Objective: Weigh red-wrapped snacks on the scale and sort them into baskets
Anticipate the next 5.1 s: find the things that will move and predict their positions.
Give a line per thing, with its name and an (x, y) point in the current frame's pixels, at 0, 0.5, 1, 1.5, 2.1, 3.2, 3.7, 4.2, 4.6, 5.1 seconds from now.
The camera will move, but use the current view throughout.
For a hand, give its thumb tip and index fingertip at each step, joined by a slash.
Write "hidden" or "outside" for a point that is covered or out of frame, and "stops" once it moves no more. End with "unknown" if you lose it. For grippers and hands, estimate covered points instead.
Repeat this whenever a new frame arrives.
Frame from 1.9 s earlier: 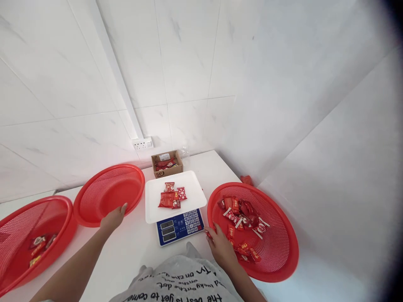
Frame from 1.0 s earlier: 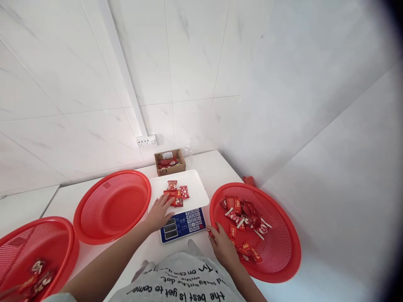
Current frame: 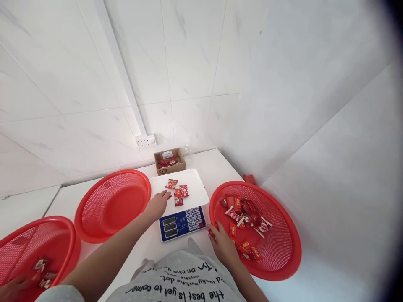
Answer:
large red snack packet: (150, 201) (124, 212) stops
small dark red snack packet: (179, 201) (179, 201) (167, 199) (152, 195) (136, 196) stops
small red and white snack packet: (171, 184) (171, 184) (171, 184) (171, 184) (173, 182) hidden (130, 201) stops
small red and gold candy: (178, 193) (178, 193) (178, 193) (178, 193) (173, 190) (110, 197) stops
red snack packet with white dots: (184, 190) (184, 190) (184, 190) (184, 190) (184, 190) (184, 190) (184, 190) (184, 190) (185, 189) (140, 189)
left hand: (164, 200)/(171, 194) (154, 205)/(157, 198) (183, 204)/(182, 202) (152, 198)/(153, 198) (174, 195)/(177, 184) (134, 195)/(132, 188) (167, 218)/(178, 215) (161, 202)/(162, 188) (186, 201)/(190, 196) (142, 193)/(144, 190)

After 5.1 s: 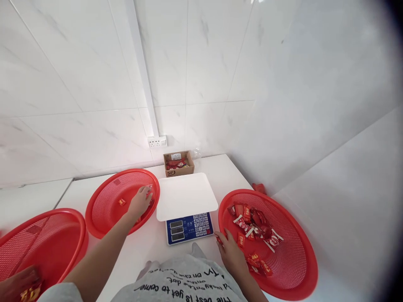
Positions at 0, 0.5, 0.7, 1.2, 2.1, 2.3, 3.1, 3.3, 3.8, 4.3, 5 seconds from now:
red snack packet with white dots: (149, 189) (131, 188) stops
large red snack packet with cartoon figures: hidden hidden hidden hidden (243, 213) (239, 211) (229, 215) (232, 217) (230, 220) (205, 224) (214, 234)
left hand: (152, 193)/(153, 190) (144, 206)/(144, 202) (149, 205)/(148, 197) (167, 212)/(165, 202) (176, 221)/(176, 213) (177, 224)/(178, 216) (174, 228)/(175, 220) (175, 228)/(176, 220) (200, 227)/(203, 229) (201, 214)/(200, 205) (207, 221)/(212, 230)
right hand: (219, 241)/(215, 234) (218, 241)/(214, 234) (227, 231)/(224, 224) (259, 221)/(261, 216) (244, 224)/(248, 215) (234, 221)/(237, 213) (226, 215)/(236, 207) (231, 223)/(234, 211) (237, 221)/(237, 213) (221, 229)/(213, 216) (229, 223)/(227, 243)

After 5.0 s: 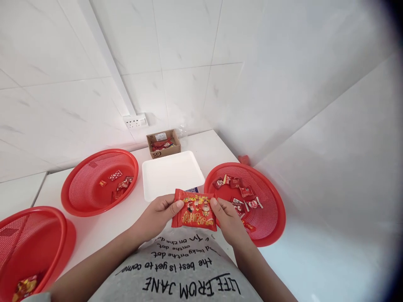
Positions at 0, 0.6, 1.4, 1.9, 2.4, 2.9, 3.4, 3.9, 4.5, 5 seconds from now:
large red snack packet with cartoon figures: (195, 211) (201, 208) (185, 199) (191, 178) (195, 176) (191, 174) (193, 182) (191, 189) (197, 189) (194, 196)
left hand: (186, 200)/(193, 206) (170, 194)/(173, 207) (184, 187)/(186, 179) (174, 169)/(169, 183) (170, 165)/(166, 179) (165, 169)/(165, 183) (158, 176)/(159, 190) (155, 174)/(152, 192) (163, 186)/(154, 209) (160, 192)/(151, 214)
right hand: (209, 198)/(208, 216) (217, 214)/(221, 236) (195, 187)/(201, 198) (208, 171)/(216, 190) (218, 170)/(221, 191) (215, 167)/(218, 188) (226, 177)/(221, 197) (230, 185)/(227, 211) (234, 186)/(217, 206) (222, 205)/(201, 209)

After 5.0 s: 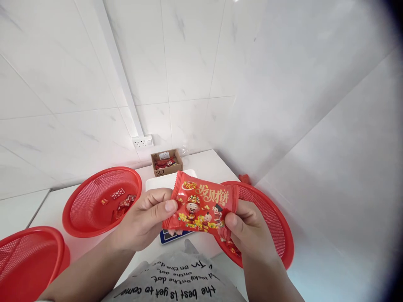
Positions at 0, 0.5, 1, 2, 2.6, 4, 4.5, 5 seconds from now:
large red snack packet with cartoon figures: (202, 206) (205, 197) (199, 195) (201, 202) (202, 194) (194, 205) (191, 207) (199, 206)
left hand: (177, 201)/(166, 222) (179, 191)/(183, 213) (178, 201)/(183, 210) (186, 200)/(190, 188) (180, 198)/(184, 206) unknown
right hand: (226, 214)/(208, 220) (222, 205)/(204, 207) (213, 202)/(204, 206) (209, 207)/(204, 192) (237, 201)/(231, 180) (220, 195)/(219, 210) (219, 190)/(207, 197) (227, 193)/(218, 204)

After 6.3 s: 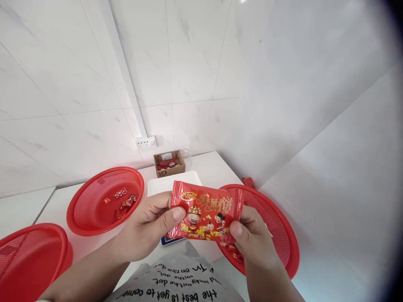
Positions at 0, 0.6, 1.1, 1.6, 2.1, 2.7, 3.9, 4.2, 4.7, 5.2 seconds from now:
large red snack packet with cartoon figures: (207, 213) (203, 208) (197, 216) (195, 221) (193, 197) (194, 201) (190, 194) (189, 195) (188, 192) (184, 202)
left hand: (180, 210)/(198, 211) (186, 203)/(198, 201) (189, 207)/(197, 211) (183, 189)/(171, 209) (184, 193)/(185, 208) (180, 197)/(187, 212) (177, 199)/(189, 204) (175, 193)/(182, 208) (179, 193)/(188, 198) (182, 208)/(185, 182)
right hand: (231, 227)/(207, 220) (221, 219)/(201, 215) (226, 197)/(225, 218) (222, 196)/(235, 223) (214, 197)/(218, 217) (214, 208)/(209, 222) (207, 201)/(205, 216) (207, 202)/(203, 215) (203, 199)/(200, 208) (204, 202)/(195, 193)

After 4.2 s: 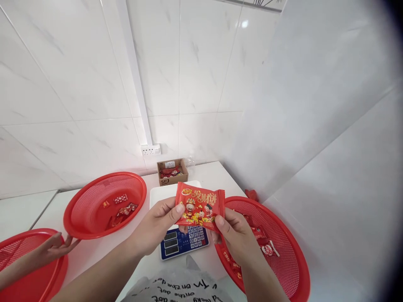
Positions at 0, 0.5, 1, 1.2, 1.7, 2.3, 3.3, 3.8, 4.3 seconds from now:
large red snack packet with cartoon figures: (199, 207) (198, 204) (194, 214) (197, 223) (200, 223) (179, 201) stops
left hand: (184, 204)/(190, 220) (188, 205)/(196, 210) (191, 220)/(193, 193) (194, 227)/(195, 195) (197, 219)/(199, 218) (177, 217)/(176, 204) (178, 238)/(181, 230) (179, 239)/(181, 232) (181, 242)/(185, 235)
right hand: (215, 215)/(210, 229) (210, 212)/(206, 221) (212, 215)/(202, 205) (218, 217)/(207, 205) (210, 225)/(200, 225) (231, 247)/(230, 235) (241, 247)/(239, 244) (228, 230)/(232, 218) (234, 270)/(235, 241)

